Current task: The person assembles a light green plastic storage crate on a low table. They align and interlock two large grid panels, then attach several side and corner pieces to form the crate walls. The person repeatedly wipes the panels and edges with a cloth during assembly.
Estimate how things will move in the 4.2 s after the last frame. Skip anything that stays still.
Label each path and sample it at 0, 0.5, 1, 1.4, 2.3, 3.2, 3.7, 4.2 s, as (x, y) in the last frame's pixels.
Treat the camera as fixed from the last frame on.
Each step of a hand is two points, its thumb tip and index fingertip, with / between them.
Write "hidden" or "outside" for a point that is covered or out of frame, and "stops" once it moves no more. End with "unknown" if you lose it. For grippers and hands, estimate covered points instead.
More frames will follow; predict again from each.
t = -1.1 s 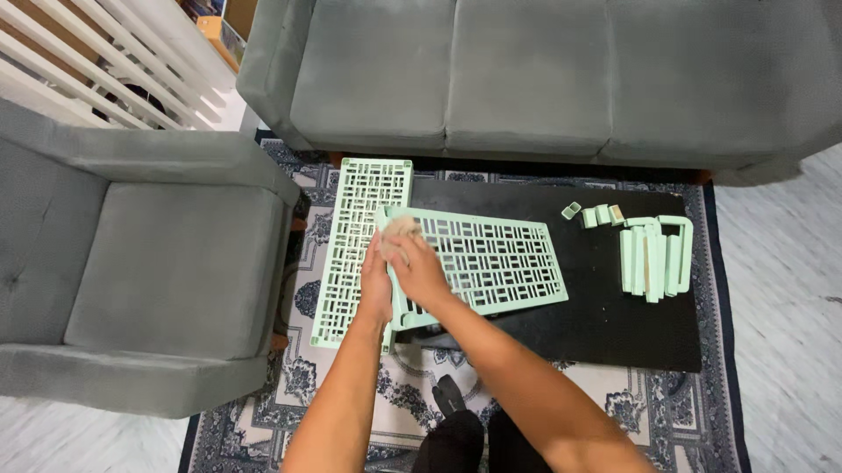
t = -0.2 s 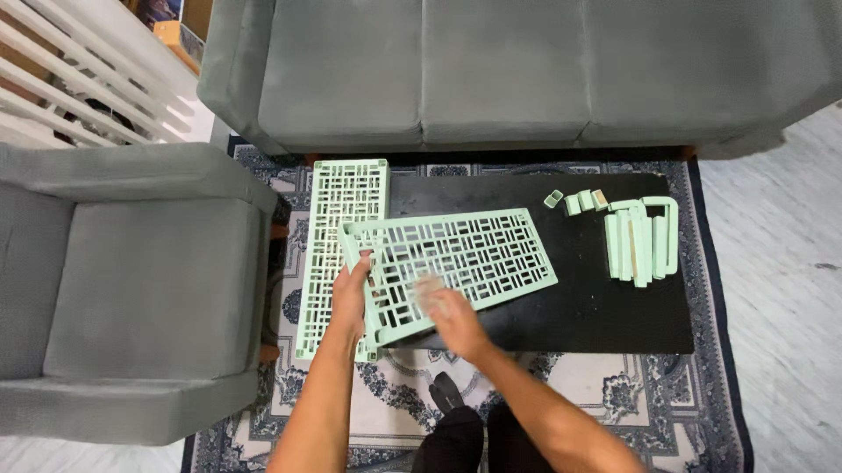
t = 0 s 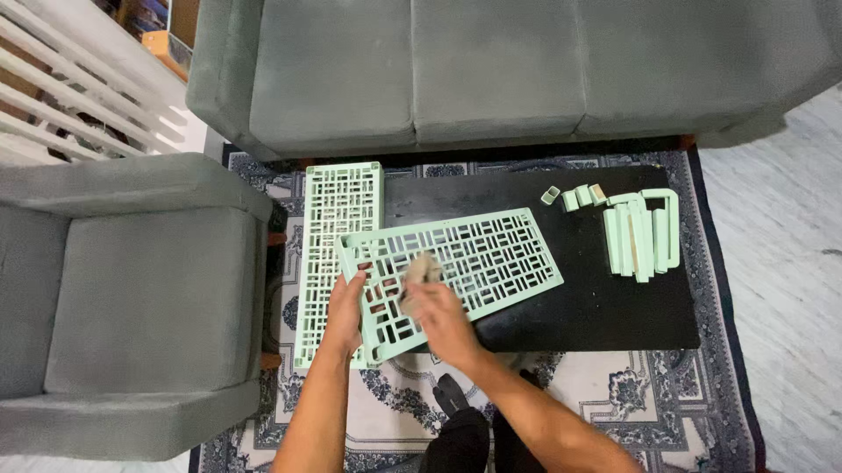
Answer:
light green plastic grid panel: (455, 276) (460, 273) (462, 279) (452, 290) (492, 285) (489, 277) stops
beige wiping cloth: (420, 277) (467, 242) (386, 237) (484, 234) (514, 257) (484, 238) (495, 239) (526, 236)
left hand: (361, 274)/(369, 264) (364, 273)/(369, 260) (375, 286)/(367, 264) (364, 289)/(359, 265) (393, 274)/(380, 254) (447, 321)/(425, 278) (449, 318)/(419, 277) (449, 318)/(417, 277)
right hand: (419, 309)/(411, 292) (455, 247)/(463, 237) (386, 251)/(381, 232) (482, 239)/(483, 227) (512, 269)/(516, 254) (481, 242)/(481, 236) (492, 233)/(495, 252) (524, 244)/(521, 237)

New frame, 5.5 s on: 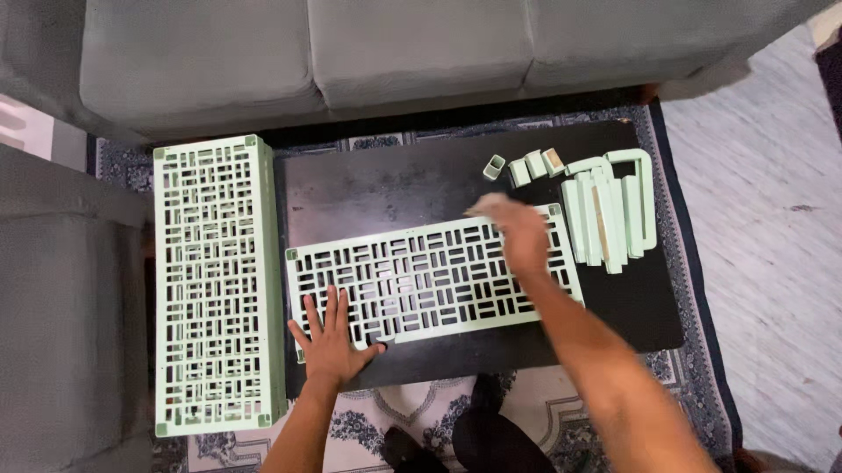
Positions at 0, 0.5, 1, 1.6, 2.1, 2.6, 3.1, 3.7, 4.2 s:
light green plastic grid panel: (434, 280) (440, 274) (438, 279) (444, 275) (449, 271) stops
beige wiping cloth: (489, 208) (453, 218) (341, 274) (360, 248) (323, 248) (321, 332) (461, 276) (455, 267) (403, 262)
left hand: (384, 347)/(341, 291) (361, 347)/(320, 296) (356, 350)/(316, 298) (340, 345)/(299, 313) (350, 345)/(304, 311) (348, 339)/(309, 309) stops
right hand: (500, 214)/(487, 213) (432, 249)/(427, 233) (342, 313)/(334, 300) (366, 266)/(368, 256) (332, 271)/(323, 257) (339, 350)/(323, 338) (469, 289)/(476, 280) (466, 274)/(473, 279) (389, 283)/(385, 263)

